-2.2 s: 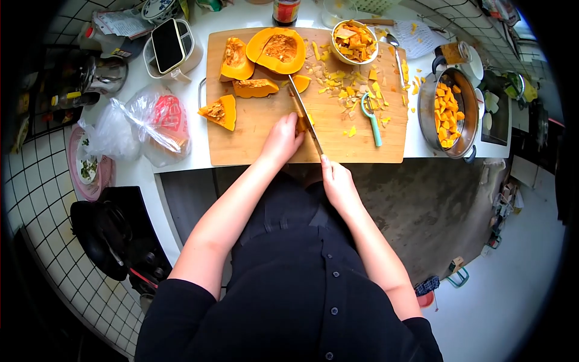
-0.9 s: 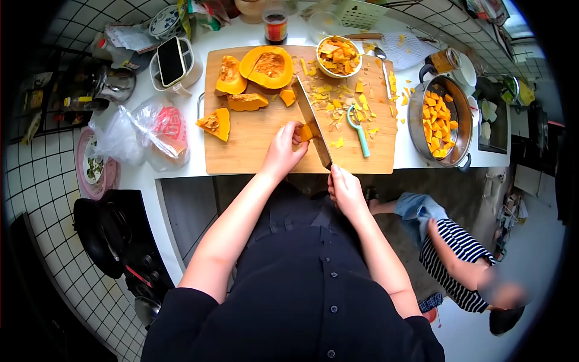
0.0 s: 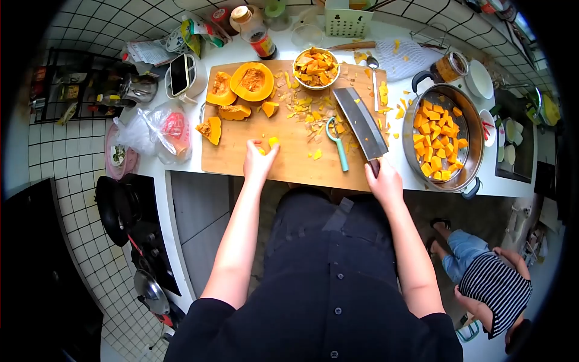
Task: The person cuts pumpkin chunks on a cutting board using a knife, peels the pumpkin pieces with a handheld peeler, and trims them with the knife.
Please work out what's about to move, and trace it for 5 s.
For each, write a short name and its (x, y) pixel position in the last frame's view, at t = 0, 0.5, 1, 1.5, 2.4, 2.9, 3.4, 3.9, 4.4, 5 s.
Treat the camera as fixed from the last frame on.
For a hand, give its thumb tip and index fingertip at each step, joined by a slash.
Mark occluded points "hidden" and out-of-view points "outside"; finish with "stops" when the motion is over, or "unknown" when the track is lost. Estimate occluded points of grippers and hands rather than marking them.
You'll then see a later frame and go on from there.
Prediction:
steel cleaver with dark wooden handle: (362, 127) (361, 125) (359, 121) (359, 123) (356, 131) (284, 137) (277, 132) (277, 128) (276, 129) (281, 131)
small orange pumpkin chunk: (269, 145) (302, 147) hidden hidden hidden hidden hidden hidden hidden hidden
small orange pumpkin wedge: (270, 109) (270, 109) (270, 109) (270, 109) (267, 134) stops
left hand: (275, 145)/(257, 143) (302, 136)/(302, 139) (393, 149)/(394, 147) (288, 150)/(276, 141) (264, 141)/(263, 128) stops
right hand: (367, 166)/(377, 165) (364, 165)/(374, 159) (362, 165)/(369, 151) (364, 166)/(374, 155) (357, 177)/(358, 176) (297, 174)/(299, 189) (289, 168)/(287, 186) stops

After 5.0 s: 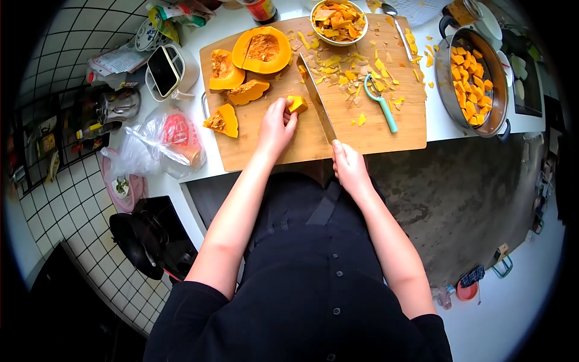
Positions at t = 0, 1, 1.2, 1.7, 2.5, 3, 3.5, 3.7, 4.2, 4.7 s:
steel cleaver with dark wooden handle: (318, 101) (308, 97) (307, 97) (313, 101) (367, 101) (402, 112) (420, 83) (409, 77) (397, 76) (396, 76)
small orange pumpkin wedge: (297, 104) (300, 103) (300, 104) (306, 108) (320, 107) (310, 107) (305, 108) (303, 108) (306, 121) (311, 122)
left hand: (296, 114)/(291, 104) (297, 113)/(296, 104) (297, 113)/(296, 104) (305, 119)/(302, 112) (334, 90)/(320, 71) (376, 60)/(379, 54) (309, 103)/(286, 101) (315, 112)/(292, 108) (309, 129)/(303, 111) (321, 125)/(296, 118)
right hand: (335, 142)/(336, 161) (324, 144)/(327, 163) (319, 143)/(322, 161) (322, 149)/(326, 166) (400, 147)/(415, 145) (438, 147)/(453, 143) (441, 126)/(447, 127) (431, 116)/(438, 113) (416, 119)/(427, 114) (379, 114)/(391, 105)

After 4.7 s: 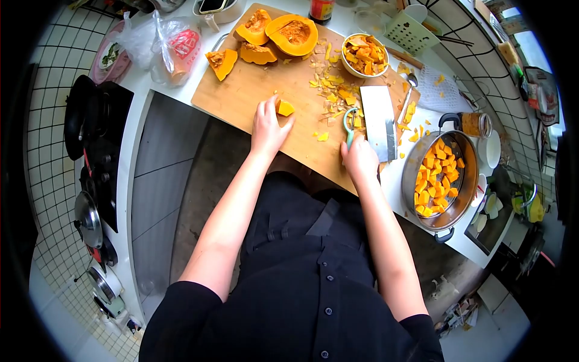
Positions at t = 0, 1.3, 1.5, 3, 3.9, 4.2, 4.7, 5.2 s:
mint green handheld peeler: (350, 129) (294, 107) (296, 109) (312, 106) (295, 114) (298, 114) stops
left hand: (290, 117)/(276, 97) (289, 110)/(284, 106) stops
right hand: (342, 143)/(357, 144) (298, 118)/(305, 120) (300, 119)/(305, 124) (312, 115)/(311, 131) (290, 128)/(290, 138) (292, 126)/(292, 136) stops

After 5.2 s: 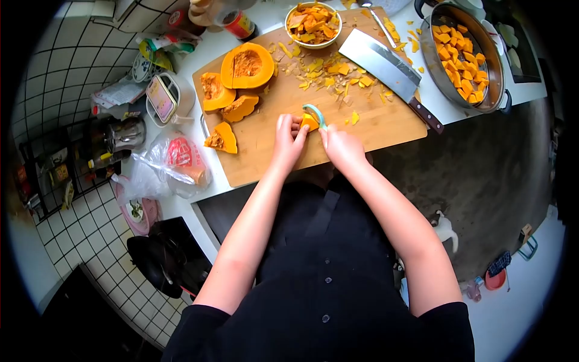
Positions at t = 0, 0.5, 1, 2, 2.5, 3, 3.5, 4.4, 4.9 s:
mint green handheld peeler: (318, 119) (322, 126) (353, 120) (321, 132) (319, 131) (357, 114) (351, 116) (327, 96) (316, 96)
small orange pumpkin wedge: (309, 122) (310, 122) (307, 122) (308, 122) (309, 123) (309, 123) (305, 119) (286, 156) (280, 167)
left hand: (308, 126)/(300, 123) (307, 126)/(300, 122) (303, 125)/(298, 122) (304, 124)/(299, 121) (304, 124)/(300, 121) (305, 125)/(299, 120) (313, 125)/(306, 115) (268, 146)/(294, 147) (264, 168)/(278, 152)
right hand: (320, 133)/(333, 139) (321, 139)/(329, 149) (353, 132)/(350, 146) (319, 149)/(322, 155) (316, 150)/(323, 158) (355, 135)/(357, 142) (345, 135)/(351, 131) (334, 117)/(335, 106) (319, 118)/(313, 106)

